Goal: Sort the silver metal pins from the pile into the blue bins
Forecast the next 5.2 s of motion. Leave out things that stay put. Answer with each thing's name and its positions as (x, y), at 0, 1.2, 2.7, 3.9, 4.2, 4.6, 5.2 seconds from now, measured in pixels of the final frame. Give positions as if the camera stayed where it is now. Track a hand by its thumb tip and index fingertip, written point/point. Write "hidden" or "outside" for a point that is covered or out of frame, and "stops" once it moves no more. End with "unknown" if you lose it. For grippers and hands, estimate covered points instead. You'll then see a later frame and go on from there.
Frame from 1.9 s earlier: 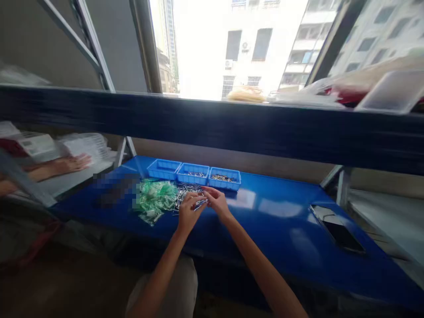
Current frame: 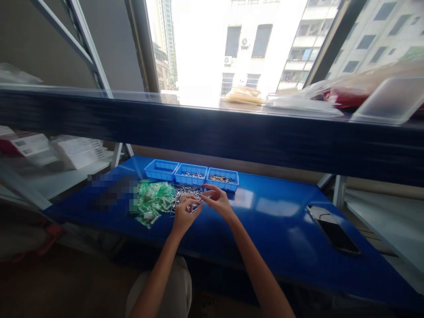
right hand: (201, 197)/(201, 186) (208, 202)/(207, 201) (203, 195)/(206, 201) (202, 197)/(201, 199) (199, 202)/(197, 204) (200, 198)/(195, 197) (201, 202)/(200, 200)

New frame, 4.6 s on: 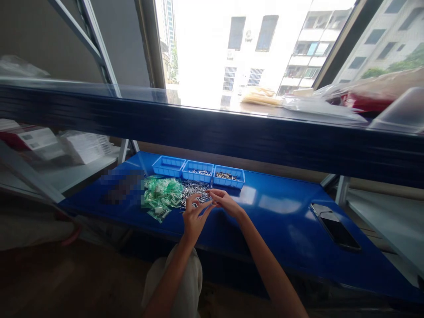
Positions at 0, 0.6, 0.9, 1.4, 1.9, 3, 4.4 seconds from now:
silver metal pin: (206, 200) (206, 197) (209, 196) (197, 186) (197, 164) hidden hidden
left hand: (211, 206)/(212, 203) (208, 201)/(207, 200) (210, 202)/(210, 199) (200, 184)/(200, 184) (201, 164)/(197, 161) (199, 200)/(201, 205) (206, 209)/(208, 209)
right hand: (211, 195)/(204, 193) (211, 198)/(209, 197) (212, 191)/(210, 192) (207, 195)/(208, 197) (206, 196)/(205, 194) (206, 194)/(208, 195) (216, 186)/(213, 186)

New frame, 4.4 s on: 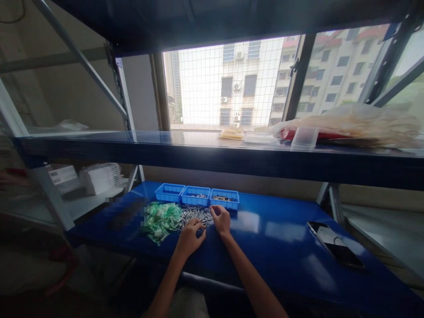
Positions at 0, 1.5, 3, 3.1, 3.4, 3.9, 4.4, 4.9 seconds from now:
left hand: (203, 231)/(206, 231) (216, 231)/(217, 231) (204, 219)/(206, 221) (206, 221)/(207, 223) (203, 219)/(204, 221) (204, 217)/(204, 211) stops

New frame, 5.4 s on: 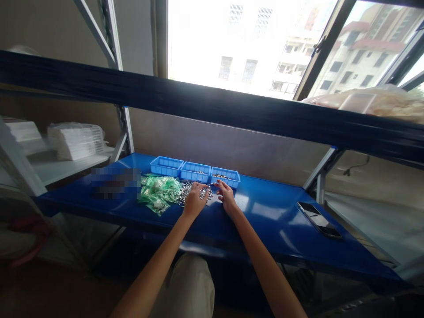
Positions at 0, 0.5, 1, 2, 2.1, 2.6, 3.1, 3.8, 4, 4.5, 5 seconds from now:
silver metal pin: (208, 186) (208, 189) (205, 188) (208, 189) (207, 188) (196, 187) (198, 164) hidden hidden hidden hidden
left hand: (208, 191)/(208, 188) (210, 192)/(208, 196) (204, 188)/(206, 195) (210, 192)/(211, 190) (208, 191)/(209, 188) (199, 185)/(198, 194) (198, 161)/(195, 168) (202, 187)/(205, 191) (209, 194)/(210, 197) stops
right hand: (218, 182)/(215, 181) (213, 184)/(209, 185) (207, 186)/(206, 188) (209, 185)/(205, 184) (209, 184)/(206, 183) (215, 185)/(214, 187) (210, 193)/(211, 193) (213, 191)/(213, 187) stops

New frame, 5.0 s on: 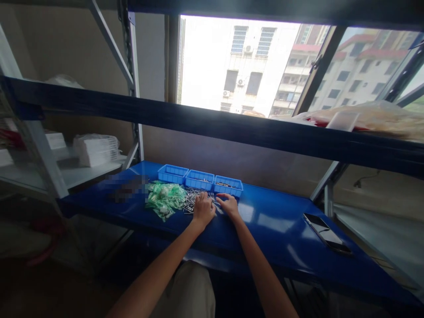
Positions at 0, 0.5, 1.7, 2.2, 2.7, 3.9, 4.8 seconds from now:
left hand: (211, 204)/(211, 204) (210, 203)/(211, 203) (196, 196)/(201, 190) (208, 204)/(212, 204) (209, 206)/(212, 203) (213, 202)/(212, 201) (215, 202)/(215, 201)
right hand: (217, 198)/(217, 196) (212, 203)/(213, 202) (213, 206)/(214, 205) (211, 208)/(213, 207) (215, 200)/(216, 203) (220, 196)/(220, 199) (215, 200)/(213, 204)

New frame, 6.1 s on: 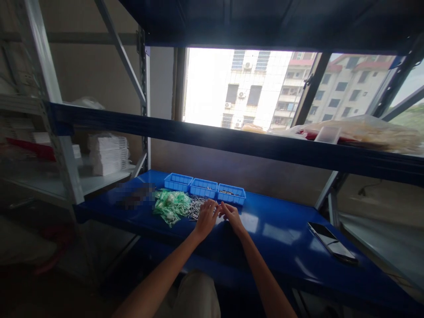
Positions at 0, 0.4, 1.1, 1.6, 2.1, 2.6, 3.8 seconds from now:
silver metal pin: (219, 205) (219, 205) (219, 207) (217, 206) (210, 206) stops
left hand: (218, 207)/(219, 210) (218, 207)/(219, 209) (220, 209)/(220, 210) (218, 207)/(215, 208) (213, 204)/(210, 209) (213, 201)/(211, 213) (212, 203)/(208, 209)
right hand: (222, 203)/(217, 209) (220, 205)/(215, 209) (219, 208)/(216, 209) (222, 204)/(220, 203) (220, 203)/(220, 202) (218, 203)/(221, 203) (227, 202)/(227, 193)

